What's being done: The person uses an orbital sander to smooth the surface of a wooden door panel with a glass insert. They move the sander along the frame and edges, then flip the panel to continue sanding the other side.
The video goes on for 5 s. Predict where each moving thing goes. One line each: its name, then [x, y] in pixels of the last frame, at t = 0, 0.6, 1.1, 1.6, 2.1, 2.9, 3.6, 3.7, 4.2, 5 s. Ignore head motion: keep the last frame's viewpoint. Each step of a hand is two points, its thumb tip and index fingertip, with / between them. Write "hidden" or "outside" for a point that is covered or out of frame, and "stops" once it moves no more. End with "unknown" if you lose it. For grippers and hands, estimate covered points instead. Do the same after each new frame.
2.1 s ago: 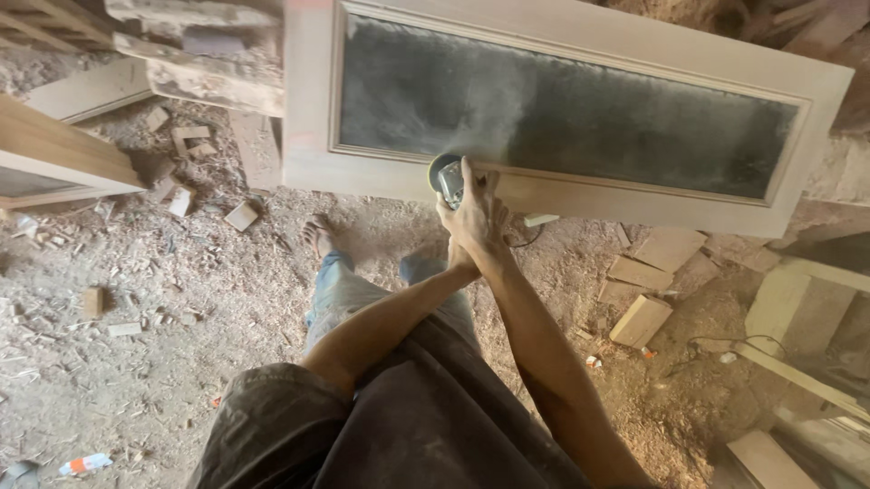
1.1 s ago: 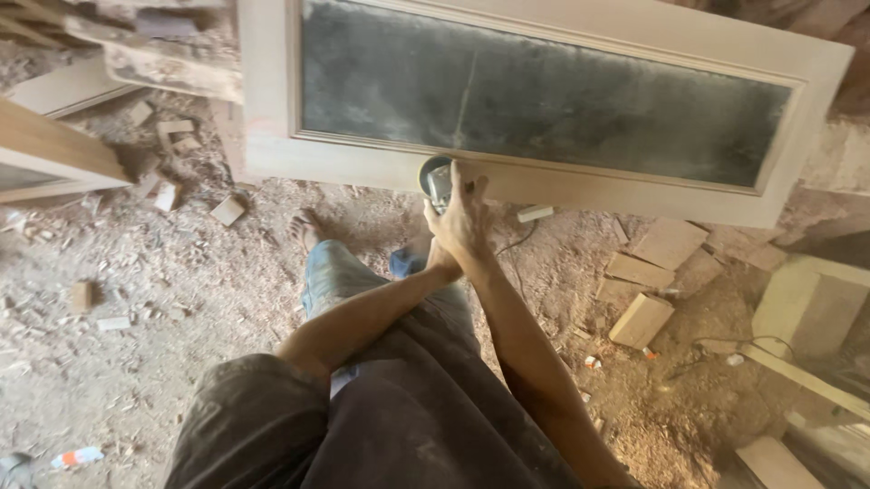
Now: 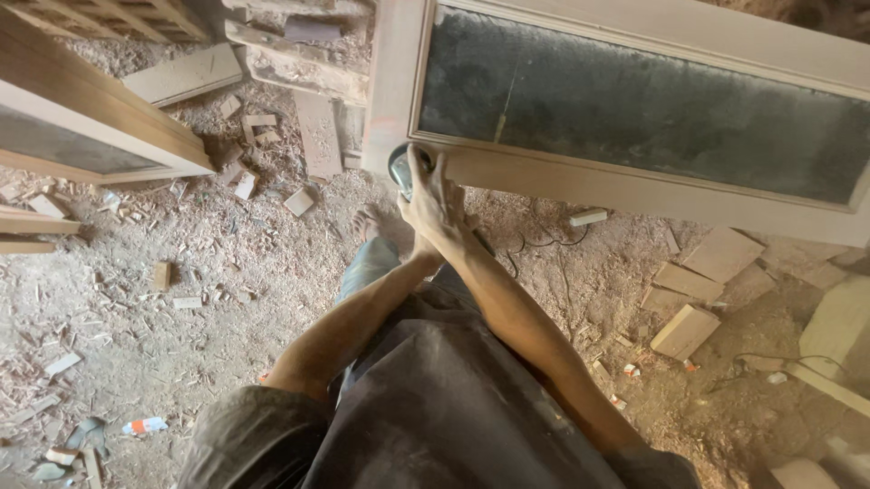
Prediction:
teal corded disc sander: [411, 175] [593, 180] [716, 191] [599, 165] [442, 201] [406, 134] outside outside [386, 83] [392, 75]
left hand: [442, 207]/[418, 186] [635, 236]/[625, 199] [735, 249]/[729, 216] [643, 221]/[627, 195] [521, 207]/[495, 192] [489, 109]/[465, 105] outside outside [477, 56]/[459, 59] [482, 58]/[469, 62]
right hand: [403, 199]/[415, 145] [579, 192]/[620, 149] [692, 197]/[744, 170] [593, 183]/[626, 134] [446, 225]/[432, 175] [414, 158]/[372, 117] [420, 21]/outside [422, 17]/outside [405, 108]/[353, 59] [405, 98]/[361, 52]

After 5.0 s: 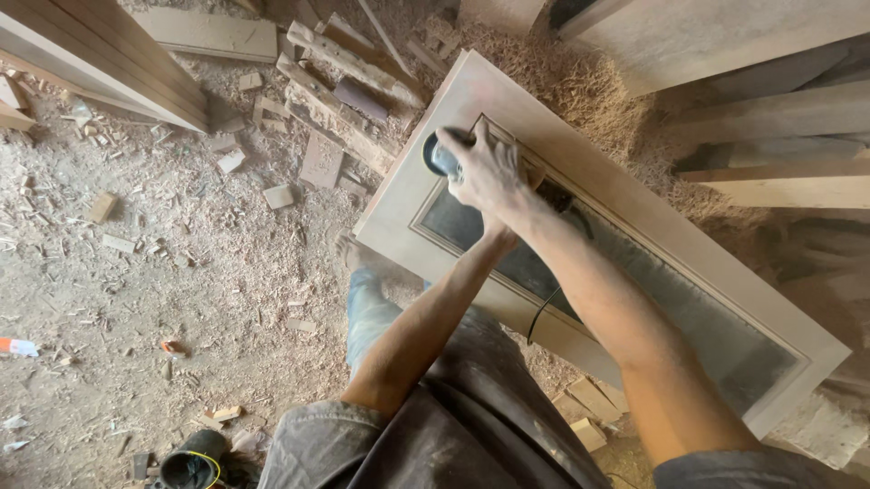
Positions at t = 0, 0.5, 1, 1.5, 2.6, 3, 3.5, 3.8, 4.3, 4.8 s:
teal corded disc sander: [453, 159] [458, 75] [377, 191] [408, 127] [613, 224] [594, 202] [466, 110] [493, 141] [602, 200] [656, 238]
left hand: [533, 184]/[520, 178] [526, 110]/[515, 109] [428, 204]/[418, 207] [463, 179]/[463, 162] [643, 288]/[639, 273] [614, 260]/[611, 241] [501, 172]/[497, 155] [537, 210]/[532, 195] [618, 269]/[615, 250] [664, 295]/[660, 277]
right hand: [455, 186]/[438, 133] [456, 105]/[452, 31] [371, 203]/[334, 158] [392, 151]/[398, 86] [598, 234]/[643, 201] [579, 210]/[626, 180] [458, 119]/[473, 63] [487, 156]/[505, 102] [600, 209]/[638, 174] [654, 244]/[693, 221]

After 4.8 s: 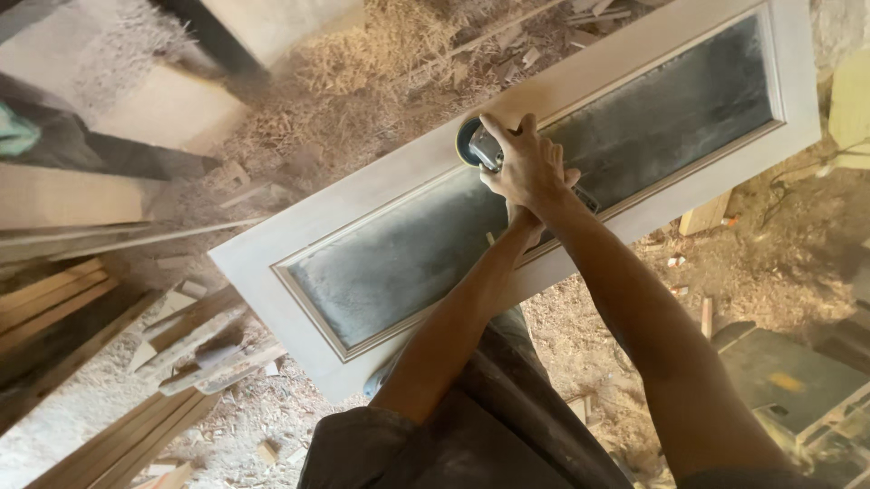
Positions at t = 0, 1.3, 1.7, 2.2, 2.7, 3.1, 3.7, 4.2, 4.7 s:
teal corded disc sander: [489, 151] [517, 92] [326, 209] [355, 180] [570, 99] [681, 55] [732, 15] outside [764, 6]
left hand: [569, 171]/[551, 154] [591, 130]/[574, 122] [395, 196]/[392, 194] [424, 165]/[419, 166] [638, 124]/[619, 126] [736, 97]/[711, 101] [757, 66]/[730, 75] [760, 57]/[733, 69] [775, 67]/[746, 80]
right hand: [484, 172]/[482, 115] [511, 115]/[517, 45] [323, 230]/[275, 196] [357, 197]/[311, 147] [565, 123]/[578, 47] [677, 77]/[711, 2] [734, 32]/outside [748, 11]/outside [762, 25]/outside

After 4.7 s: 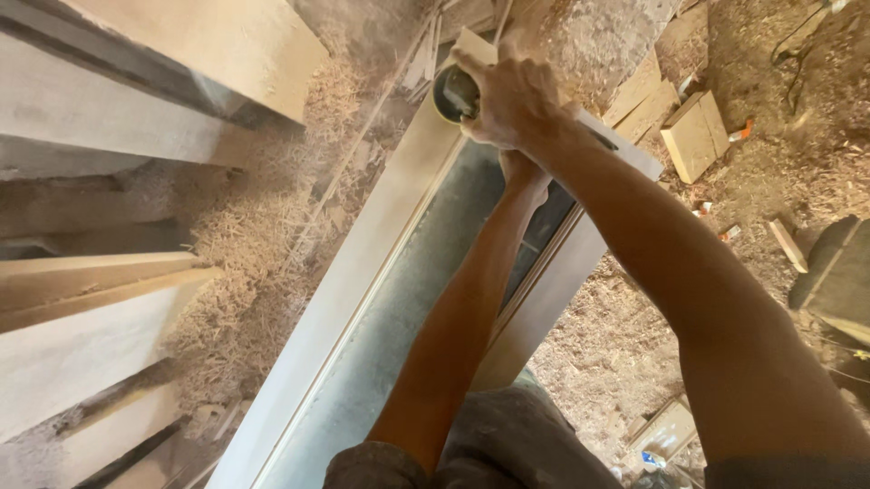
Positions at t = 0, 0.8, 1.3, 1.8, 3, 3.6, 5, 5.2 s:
teal corded disc sander: [469, 98] [393, 301] [312, 414] outside outside [389, 446] [487, 34] [486, 34]
wooden door panel with glass insert: [428, 312] [428, 312] [428, 312] [428, 312] [428, 312] [428, 312] [274, 477] [273, 480]
left hand: [539, 120]/[533, 135] [467, 293]/[478, 286] [339, 406]/[362, 386] outside outside outside/[485, 461] [378, 423]/[404, 429] [380, 429]/[398, 427]
right hand: [468, 130]/[457, 53] [395, 347]/[338, 303] [286, 456]/[229, 448] outside outside outside [507, 98]/[535, 7] [505, 101]/[536, 8]

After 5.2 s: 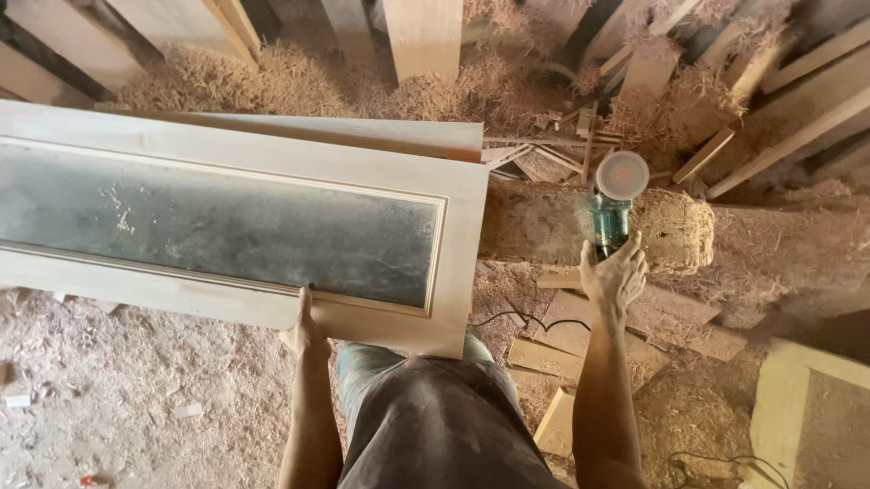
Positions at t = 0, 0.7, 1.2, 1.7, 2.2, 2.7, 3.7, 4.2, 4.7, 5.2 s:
teal corded disc sander: [613, 215] [616, 212] [608, 212] [628, 221] [679, 244] stops
wooden door panel with glass insert: [190, 228] [192, 235] [183, 218] [207, 218] [166, 228] [206, 207] [162, 264] [162, 264] [249, 271] [231, 274]
left hand: [304, 291]/[298, 308] [304, 304]/[322, 310] [303, 283]/[323, 302] [305, 281]/[306, 305] [155, 309]/[153, 339] [49, 299]/[39, 335] outside outside [70, 379]/[88, 402] [200, 348]/[255, 341]
right hand: [588, 245]/[645, 233] [585, 248]/[631, 233] [577, 252]/[621, 239] [589, 256]/[656, 243] [365, 181]/[402, 148] [126, 165]/[151, 122] [211, 237]/[236, 212] [131, 267]/[139, 248] [269, 174]/[309, 164] [217, 163]/[280, 158]

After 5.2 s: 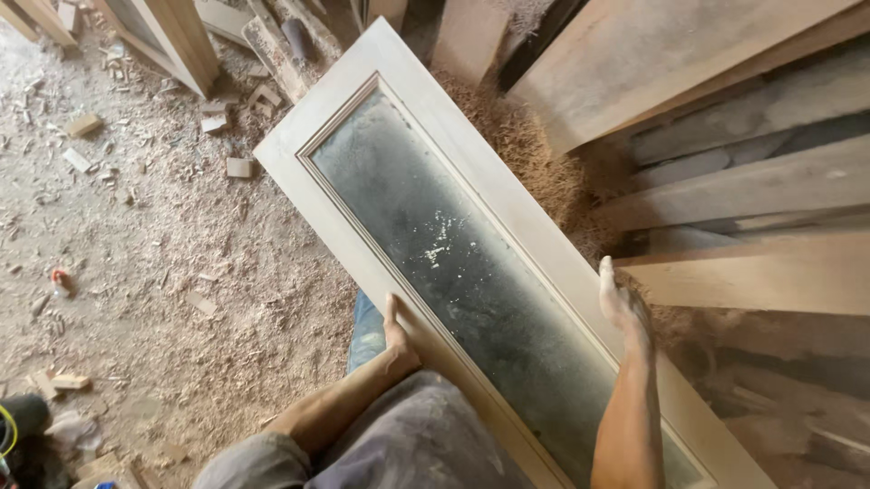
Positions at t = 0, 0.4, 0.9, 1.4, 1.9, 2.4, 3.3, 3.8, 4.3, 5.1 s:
wooden door panel with glass insert: [476, 292] [474, 305] [455, 306] [498, 406] [526, 404] [514, 331] [498, 332] [497, 320] [464, 279] outside
left hand: [388, 301]/[406, 320] [411, 310]/[435, 313] [456, 303]/[476, 312] [455, 346]/[477, 368] [419, 346]/[443, 358] [369, 250]/[385, 248] [339, 245]/[350, 238] [349, 234]/[345, 239] [402, 319]/[353, 316] outside
right hand: [604, 262]/[619, 285] outside/[682, 453] outside outside outside [481, 440]/[504, 426] outside outside outside outside

